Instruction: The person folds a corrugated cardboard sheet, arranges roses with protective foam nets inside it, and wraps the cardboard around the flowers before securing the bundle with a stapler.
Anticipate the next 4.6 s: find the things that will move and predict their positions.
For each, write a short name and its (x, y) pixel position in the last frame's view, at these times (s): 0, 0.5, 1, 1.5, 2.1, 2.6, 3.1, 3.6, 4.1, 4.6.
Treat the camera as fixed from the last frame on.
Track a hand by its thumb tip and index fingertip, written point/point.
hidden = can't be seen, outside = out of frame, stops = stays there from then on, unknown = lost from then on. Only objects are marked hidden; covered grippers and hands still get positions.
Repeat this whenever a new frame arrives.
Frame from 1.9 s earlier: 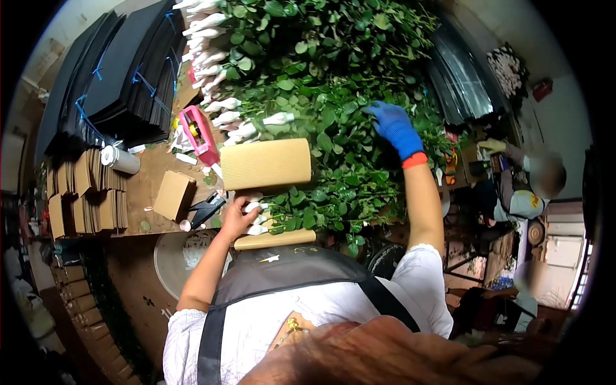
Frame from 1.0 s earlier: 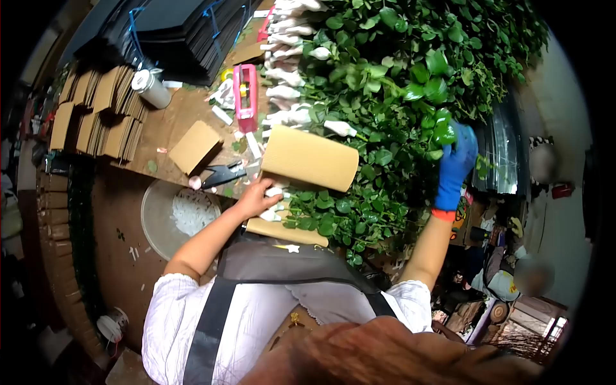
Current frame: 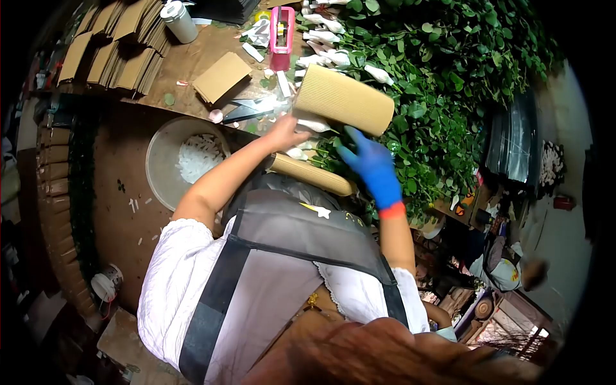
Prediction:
leafy rose with foam net: (339, 134) (335, 126) (326, 124) (323, 124) stops
white foam net sleeves: hidden hidden (297, 140) (297, 140) (275, 122) (281, 132) (256, 144) (272, 150) hidden hidden
left hand: (304, 136)/(304, 122) (308, 120)/(303, 109) (296, 116)/(285, 118) (288, 122)/(276, 123) (284, 118)/(283, 124) (294, 134)/(281, 135) (266, 126)/(261, 130) (275, 134)/(269, 139) (292, 152)/(284, 117) (295, 155)/(295, 126)
right hand: (344, 149)/(351, 136) (327, 129)/(336, 129) (324, 133)/(334, 131) (319, 137)/(334, 134) (318, 138)/(332, 136) (319, 146)/(322, 146) (315, 148)/(321, 147) (309, 156)/(313, 152) (302, 154)/(306, 151) (305, 149)/(309, 145)

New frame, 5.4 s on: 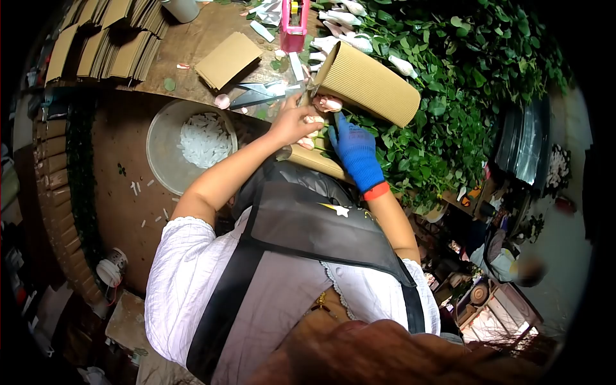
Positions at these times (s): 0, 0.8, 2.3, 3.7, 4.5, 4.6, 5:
corrugated cardboard sheet: (364, 91) (364, 91) (327, 149) (353, 120) (348, 126) (343, 122) (349, 132)
small cardboard divider: (227, 60) (227, 60) (227, 60) (223, 60) (327, 125) stops
leafy rose with foam net: (435, 94) (435, 94) (435, 94) (435, 94) (435, 94) (435, 94) (431, 108)
left hand: (319, 127)/(315, 115) (323, 116)/(319, 98) (305, 113)/(308, 95) (332, 139)/(347, 120) (321, 130)/(327, 125) (321, 137)/(319, 133) (324, 137)/(323, 133)
right hand: (330, 130)/(339, 121) (337, 119)/(343, 119) (357, 147)/(360, 123) (242, 66)/(239, 59) (331, 136)/(340, 145) (335, 138)/(342, 142) (440, 128)/(449, 116)

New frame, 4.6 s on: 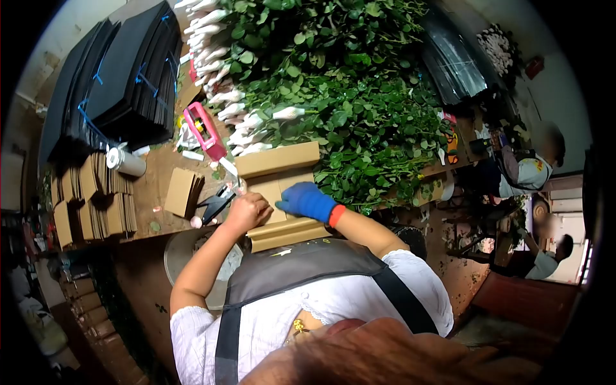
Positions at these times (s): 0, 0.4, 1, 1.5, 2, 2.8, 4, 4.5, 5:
leafy rose with foam net: (341, 109) (345, 118) (374, 43) hidden hidden hidden hidden hidden hidden
leafy rose with foam net: hidden hidden hidden (333, 78) (318, 67) (328, 92) (301, 84) stops
leafy rose with foam net: hidden hidden hidden hidden hidden hidden (339, 99) (346, 107) (318, 178)
left hand: (268, 210)/(265, 207) (270, 209)/(267, 206) (269, 208)/(269, 206) (268, 209)/(266, 206) (267, 208)/(267, 206) (269, 208)/(268, 206) (268, 222)/(266, 210) (270, 224)/(271, 212) (270, 222)/(263, 194)
right hand: (278, 204)/(290, 201) (362, 127)/(359, 112) (398, 74)/(401, 70) (382, 84)/(370, 66) (361, 54)/(353, 39) (355, 96)/(344, 79) (368, 109)/(368, 100) (390, 112)/(384, 95) (367, 170)/(353, 162)

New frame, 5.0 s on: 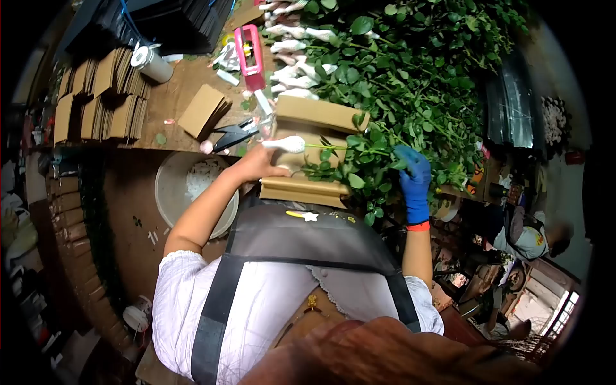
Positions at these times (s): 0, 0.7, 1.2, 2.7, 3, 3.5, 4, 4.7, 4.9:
leafy rose with foam net: (356, 150) (340, 165) hidden hidden hidden hidden hidden hidden hidden
leafy rose with foam net: hidden hidden hidden (355, 147) (347, 152) (344, 146) (341, 146) hidden hidden
leafy rose with foam net: hidden hidden hidden hidden hidden (369, 97) (396, 93) (329, 158) (308, 154)
left hand: (289, 175)/(293, 143) (292, 163)/(293, 156) (290, 163)/(293, 134) (288, 148)/(291, 128) (292, 148)/(296, 130) (287, 146)/(293, 130) (288, 145)/(294, 128) (293, 145)/(288, 125) (294, 146)/(285, 125)
right hand: (405, 164)/(397, 151) (390, 141)/(392, 127) (390, 173)/(379, 154) (386, 150)/(375, 136) (375, 158)/(369, 151) (399, 116)/(401, 103) (453, 120)/(452, 102) (326, 161)/(327, 140) (317, 141)/(324, 134)

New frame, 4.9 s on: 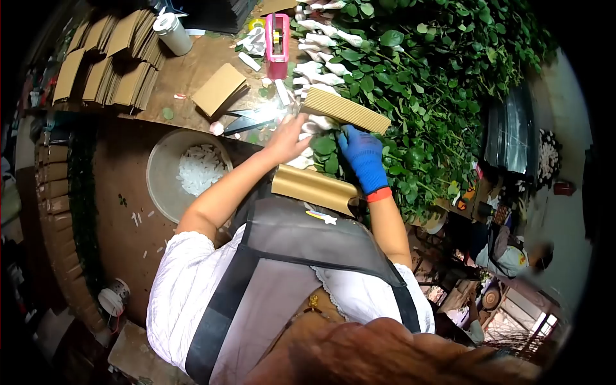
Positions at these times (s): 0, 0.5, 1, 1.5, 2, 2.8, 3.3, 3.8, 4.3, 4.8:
pink rose: hidden hidden hidden hidden hidden hidden hidden (305, 151) (309, 151) (331, 160)
white foam net sleeves: (310, 126) (309, 124) (303, 127) (298, 133) (264, 142) (268, 171) (273, 172) (170, 163) hidden hidden
left hand: (312, 140)/(306, 118) (295, 124)/(299, 122) (301, 123)/(297, 124) (298, 132)/(285, 133) (278, 142)/(263, 139) (292, 162)/(284, 152) (290, 151)/(292, 156) (231, 166)/(224, 156) (300, 165)/(297, 131) (298, 162)/(290, 135)
right hand: (335, 139)/(341, 133) (329, 134)/(337, 135) (324, 135)/(334, 135) (322, 143)/(333, 137) (327, 152)/(331, 141) (316, 168)/(319, 160) (313, 169)/(321, 165) (309, 167)/(320, 164) (312, 158)/(318, 151) (334, 164)/(332, 156)

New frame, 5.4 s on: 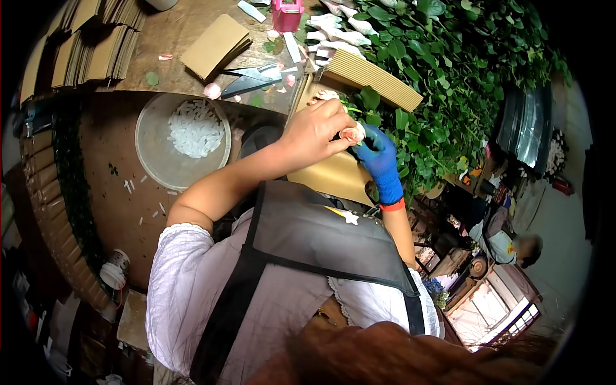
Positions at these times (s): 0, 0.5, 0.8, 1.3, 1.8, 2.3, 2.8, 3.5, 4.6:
pink rose: (353, 134) (361, 134) (358, 135) (357, 134) (355, 135) (351, 137) (350, 137) (346, 134) (320, 133)
left hand: (354, 140)/(352, 127) (353, 139)/(357, 127) (350, 136)/(355, 128) (347, 133)/(355, 126) (348, 136)/(350, 131) (346, 134)/(351, 129) (347, 137)/(349, 132) (338, 107)/(337, 99) (319, 119)/(319, 108)
right hand: (353, 142)/(354, 128) (356, 142)/(358, 127) (355, 144)/(356, 128) (354, 144)/(355, 129) (354, 144)/(355, 128) (352, 143)/(352, 129) (352, 143)/(353, 128) (350, 146)/(352, 130) (330, 143)/(336, 139)

